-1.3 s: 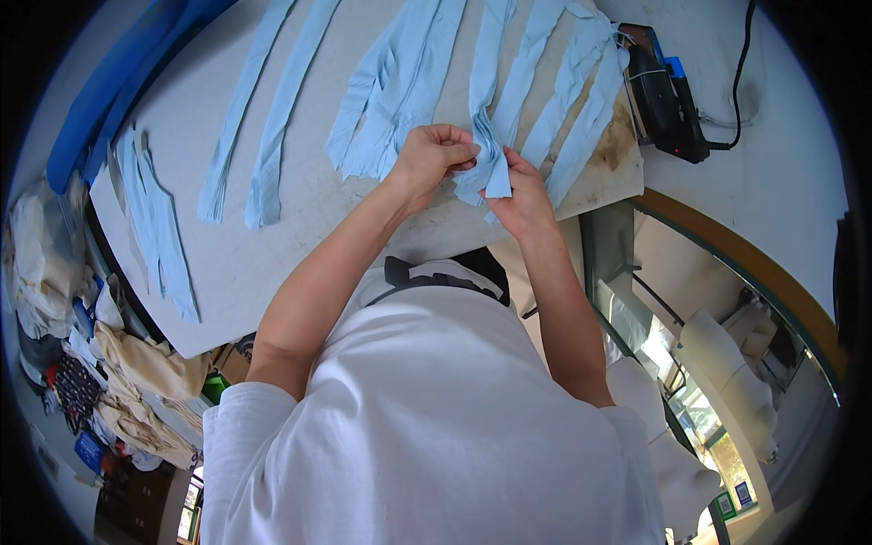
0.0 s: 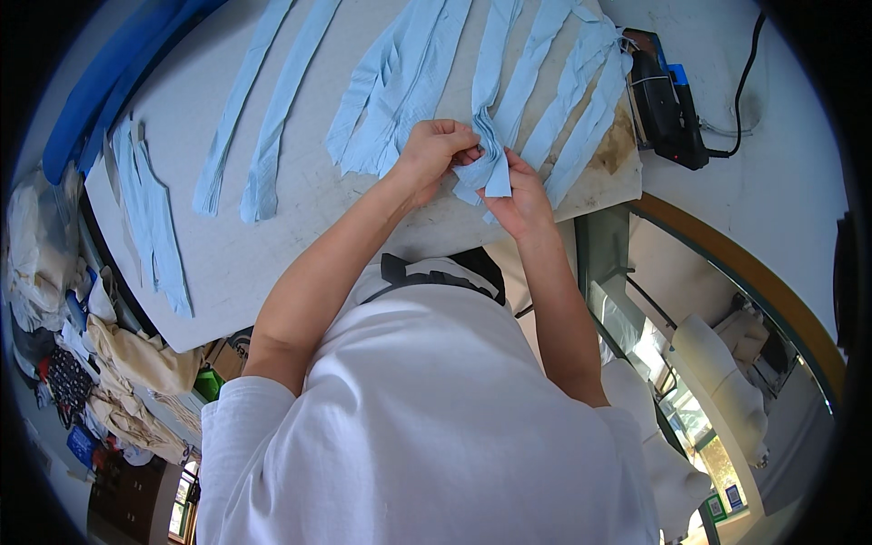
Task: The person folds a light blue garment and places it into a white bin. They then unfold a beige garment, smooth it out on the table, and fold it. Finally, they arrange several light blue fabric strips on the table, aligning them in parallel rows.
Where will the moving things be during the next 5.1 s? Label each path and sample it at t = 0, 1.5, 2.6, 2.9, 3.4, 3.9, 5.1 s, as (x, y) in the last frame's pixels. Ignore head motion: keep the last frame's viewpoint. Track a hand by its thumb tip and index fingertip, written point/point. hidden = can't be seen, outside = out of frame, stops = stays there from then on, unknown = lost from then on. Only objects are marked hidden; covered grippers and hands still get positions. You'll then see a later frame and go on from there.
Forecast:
left hand: (477, 135)/(479, 140) (470, 137)/(472, 135) (479, 155)/(476, 149) (477, 151)/(472, 147) (479, 156)/(470, 152) (486, 152)/(469, 154) (470, 142)/(470, 145)

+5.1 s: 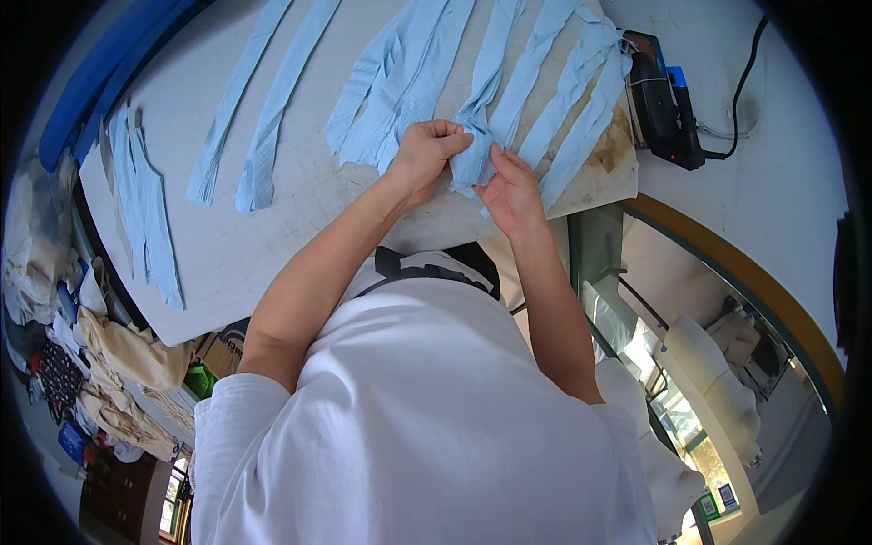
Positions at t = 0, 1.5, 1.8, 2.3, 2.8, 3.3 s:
left hand: (470, 136)/(469, 139) (464, 143)/(463, 138) (477, 138)/(474, 142) (475, 142)/(472, 142) (448, 142)/(449, 136) (464, 139)/(462, 132)

